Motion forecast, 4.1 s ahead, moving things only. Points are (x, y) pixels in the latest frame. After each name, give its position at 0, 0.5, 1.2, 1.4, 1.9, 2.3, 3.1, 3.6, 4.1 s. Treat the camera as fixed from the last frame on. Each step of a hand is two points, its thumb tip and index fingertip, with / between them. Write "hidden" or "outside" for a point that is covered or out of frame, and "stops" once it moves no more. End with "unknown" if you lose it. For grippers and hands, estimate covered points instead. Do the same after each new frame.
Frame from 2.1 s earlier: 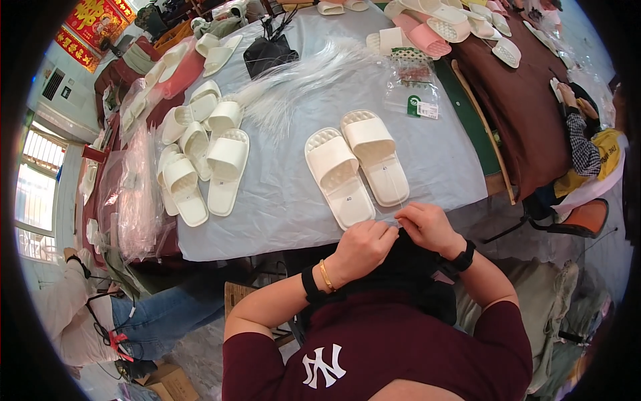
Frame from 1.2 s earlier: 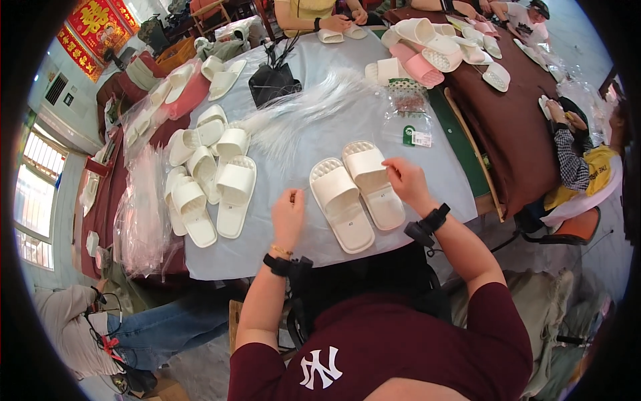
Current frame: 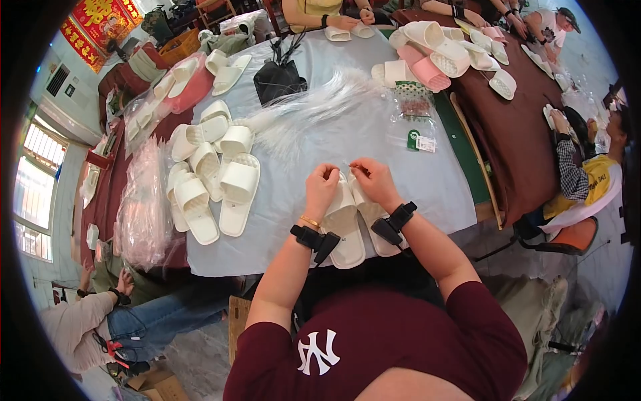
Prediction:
white slide slipper: (344, 221) (344, 221) (344, 221) (344, 221) (344, 221) (344, 221) (344, 221) (344, 221) (299, 207)
white slide slipper: (371, 214) (371, 214) (371, 214) (371, 214) (371, 214) (371, 214) (371, 214) (371, 214) (345, 223)
thin clear plastic tie: (345, 168) (352, 169) (348, 167) (348, 168) (348, 166) (349, 170) (350, 173) (373, 180) (354, 199)
left hand: (336, 170)/(337, 169) (349, 171)/(348, 170) (342, 168)/(341, 167) (343, 168)/(341, 168) (342, 167)/(341, 166) (345, 170)/(344, 170) (349, 176)/(347, 178) (356, 213)/(349, 211) (331, 216)/(326, 216)
right hand: (355, 170)/(354, 164) (357, 168)/(356, 166) (358, 172)/(355, 168) (357, 172)/(355, 168) (357, 171)/(354, 167) (357, 170)/(355, 167) (356, 175)/(354, 174) (393, 152)/(389, 149) (379, 178)/(373, 175)

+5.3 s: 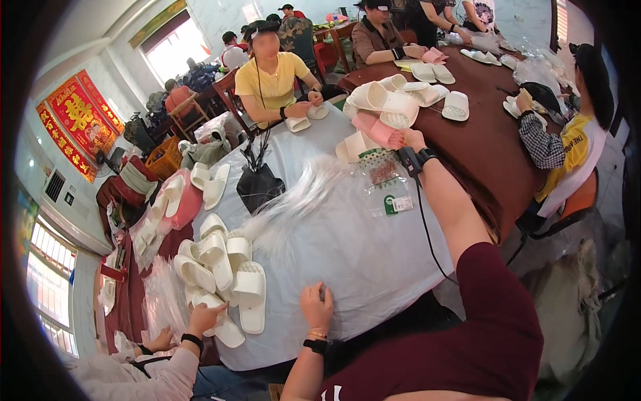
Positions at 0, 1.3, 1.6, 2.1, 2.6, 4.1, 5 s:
white slide slipper: (456, 105) (442, 109) (445, 110) (454, 168) (419, 221) (343, 265) (347, 273)
white slide slipper: (429, 95) (429, 95) (429, 95) (441, 138) (427, 186) (379, 261) (387, 255)
bundle of clear plastic bags: (541, 72) (541, 72) (541, 72) (541, 72) (541, 72) (541, 72) (419, 158)
left hand: (328, 289)/(323, 285) (319, 300)/(315, 295) (318, 302)/(316, 297) (321, 296)/(317, 290) (321, 295)/(319, 291) (352, 286)/(336, 271) (331, 303)/(321, 293)
right hand: (398, 130)/(398, 131) (442, 136)/(441, 129) (444, 136)/(448, 128) (441, 218)/(443, 204) (429, 218)/(431, 210) (399, 242)/(393, 230) (457, 129)/(453, 110)

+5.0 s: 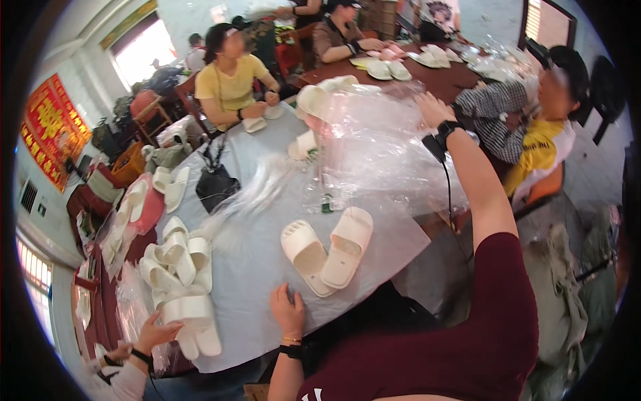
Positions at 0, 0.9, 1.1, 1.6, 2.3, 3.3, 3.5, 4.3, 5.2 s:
white slide slipper: (306, 257) (306, 257) (306, 257) (306, 257) (306, 257) (306, 257) (306, 257) (303, 262) (305, 291)
white slide slipper: (347, 247) (347, 247) (347, 247) (347, 247) (347, 247) (347, 247) (347, 247) (354, 244) (337, 273)
bundle of clear plastic bags: (386, 150) (378, 184) (370, 175) (248, 89) (84, 254) (144, 270) (145, 276) (123, 277) (123, 277)
left hand: (295, 294)/(285, 284) (304, 286)/(299, 281) (306, 285)/(300, 279) (300, 289)/(294, 280) (292, 302)/(286, 294) (299, 304)/(295, 301) (291, 305)/(286, 300) (295, 257)/(285, 241) (273, 248)/(264, 236)
right hand: (423, 121)/(420, 103) (230, 141)/(219, 141) (262, 100)/(249, 100) (319, 35)/(311, 28) (100, 219)/(100, 220) (190, 274)/(197, 272) (199, 285)/(206, 286) (367, 233)/(361, 212) (343, 265)/(328, 244)

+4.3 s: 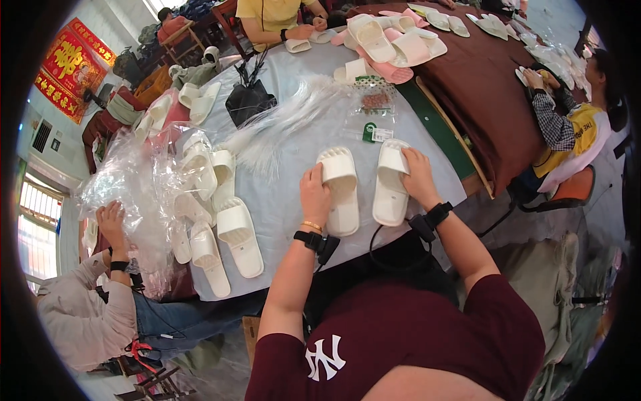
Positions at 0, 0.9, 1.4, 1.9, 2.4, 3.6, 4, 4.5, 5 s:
white slide slipper: (339, 189) (333, 222) stops
white slide slipper: (392, 181) (369, 208) stops
left hand: (328, 183)/(322, 165) (306, 170)/(299, 157) (296, 159)/(296, 154) (296, 164)/(296, 163) (296, 167)/(295, 166) (268, 167)/(267, 167) (265, 165)/(265, 165) (276, 166)/(275, 167) (270, 166)/(266, 169)
right hand: (406, 173)/(405, 151) (377, 201)/(366, 176) (372, 202)/(366, 175) (371, 201)/(365, 175) (367, 203)/(356, 176) (363, 204)/(353, 184) (362, 204)/(353, 182) (364, 205)/(355, 183) (358, 207)/(351, 184)

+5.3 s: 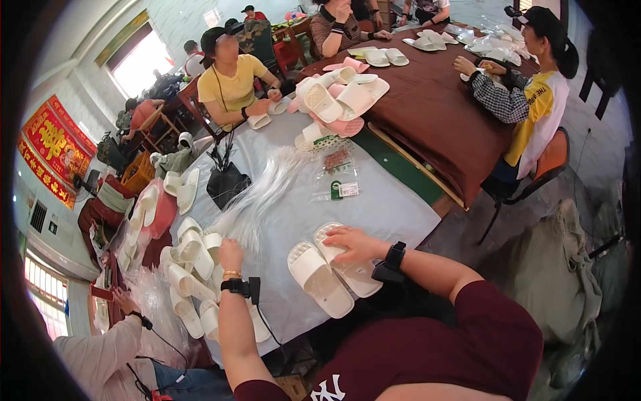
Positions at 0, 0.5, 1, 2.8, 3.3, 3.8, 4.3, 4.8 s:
white slide slipper: (349, 261) (349, 261) (349, 261) (349, 261) (343, 252) (336, 253) stops
thin clear plastic tie: (232, 231) (193, 220) (272, 233) (400, 139) (353, 241) (352, 273) (366, 317) (362, 302)
left hand: (232, 241)/(231, 243) (193, 227)/(192, 229) (271, 244)/(269, 246) (277, 224)/(265, 202) (310, 276)/(295, 261) (304, 288)/(296, 278) (350, 333)/(352, 313) (339, 299)/(349, 313)
right hand: (336, 262)/(325, 242) (339, 257)/(328, 239) (289, 244)/(278, 230) (410, 144)/(406, 147) (359, 242)/(358, 240) (376, 270)/(375, 269) (386, 306)/(385, 304) (376, 282)/(375, 280)

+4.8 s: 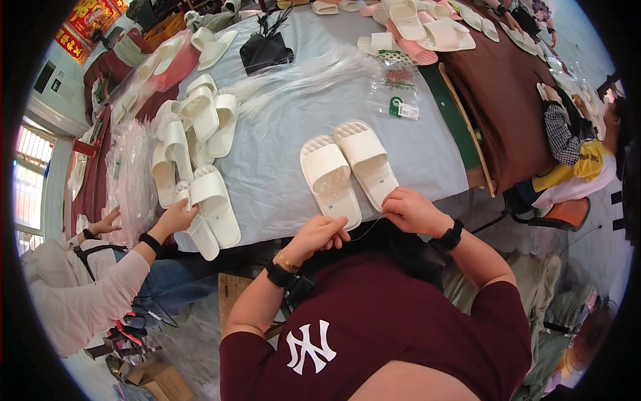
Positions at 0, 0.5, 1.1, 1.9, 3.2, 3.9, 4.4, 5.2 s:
thin clear plastic tie: (366, 231) (357, 192) (330, 172) (332, 143) (331, 134) (335, 133) (338, 131) (331, 136)
left hand: (343, 216)/(346, 236) (333, 181)/(340, 203) (296, 160)/(294, 176) (295, 159)/(294, 170) (326, 135)/(327, 134) unknown
right hand: (388, 216)/(389, 214) (381, 195)/(383, 194) (365, 188)/(366, 186) (369, 124)/(372, 118) (339, 136)/(338, 133) (341, 133)/(341, 130) (344, 131)/(343, 131) (337, 137)/(337, 136)

